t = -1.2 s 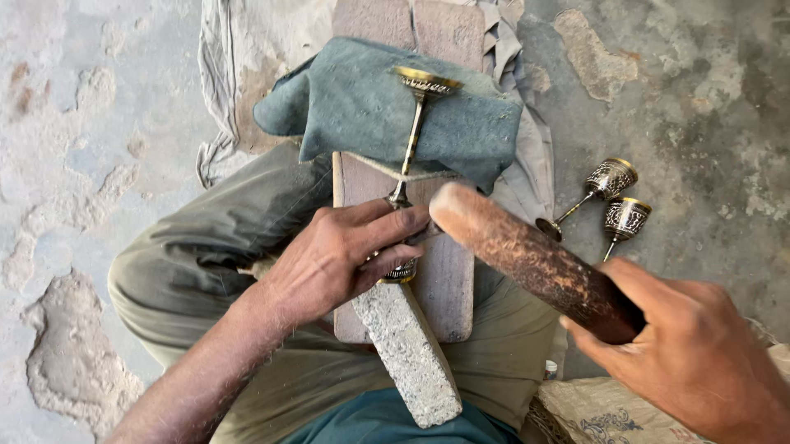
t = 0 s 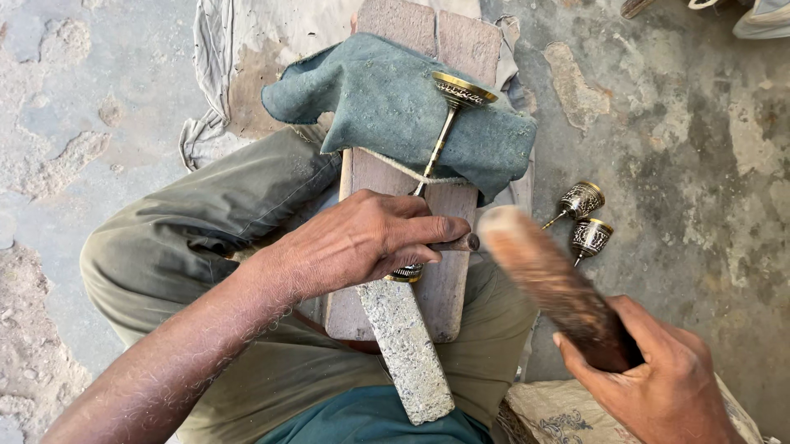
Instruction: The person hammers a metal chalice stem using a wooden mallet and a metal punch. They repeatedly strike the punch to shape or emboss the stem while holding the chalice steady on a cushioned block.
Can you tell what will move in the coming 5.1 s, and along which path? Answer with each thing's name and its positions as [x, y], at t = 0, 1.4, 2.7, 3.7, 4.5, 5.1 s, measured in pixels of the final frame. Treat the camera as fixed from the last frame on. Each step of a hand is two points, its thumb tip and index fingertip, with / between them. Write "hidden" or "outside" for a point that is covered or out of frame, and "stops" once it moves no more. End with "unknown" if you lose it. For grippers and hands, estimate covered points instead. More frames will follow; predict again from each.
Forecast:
wooden mallet stick: [558, 290] [579, 339] [733, 274] [618, 254] [769, 207] [622, 240]
small metal punch: [452, 243] [349, 213] [453, 249] [453, 237] stops
engraved brass chalice: [423, 185] [427, 191] [429, 179] [440, 180] stops
left hand: [437, 264]/[465, 226] [366, 249]/[359, 228] [433, 268]/[471, 237] [441, 261]/[474, 218] [435, 257]/[469, 213] [435, 258]/[465, 218]
right hand: [573, 350]/[598, 313] [477, 312]/[495, 307] [619, 282]/[630, 266] [658, 290]/[665, 257] [642, 266]/[663, 250] [663, 286]/[668, 228]

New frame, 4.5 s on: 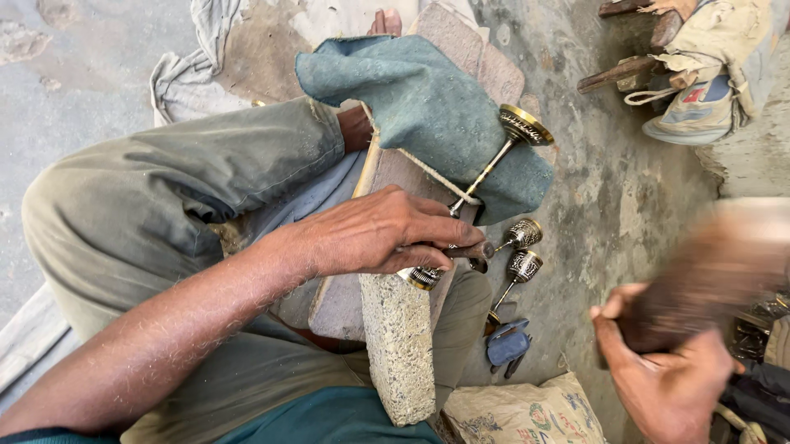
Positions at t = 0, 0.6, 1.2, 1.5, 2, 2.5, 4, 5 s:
wooden mallet stick: [704, 277] [582, 280] [677, 313] [541, 316] [525, 365] [510, 315] [505, 266] [496, 254]
small metal punch: [463, 250] [460, 254] [459, 247] [455, 272] [442, 202] [470, 243] [409, 233] [427, 236]
engraved brass chalice: [462, 201] [461, 199] [458, 199] [452, 193] [476, 200] [474, 197] [442, 183] [445, 192]
left hand: [451, 274]/[486, 237] [446, 273]/[475, 239] [446, 273]/[480, 239] [429, 278]/[462, 267] [438, 238]/[439, 213] [458, 270]/[475, 239] [408, 249]/[426, 218] [414, 266]/[438, 229]
right hand: [605, 305]/[621, 295] [605, 321]/[620, 277] [580, 341]/[600, 337] [536, 339]/[565, 326] [437, 306]/[458, 303] [443, 299]/[460, 286] [539, 316]/[556, 278] [518, 316]/[543, 284]

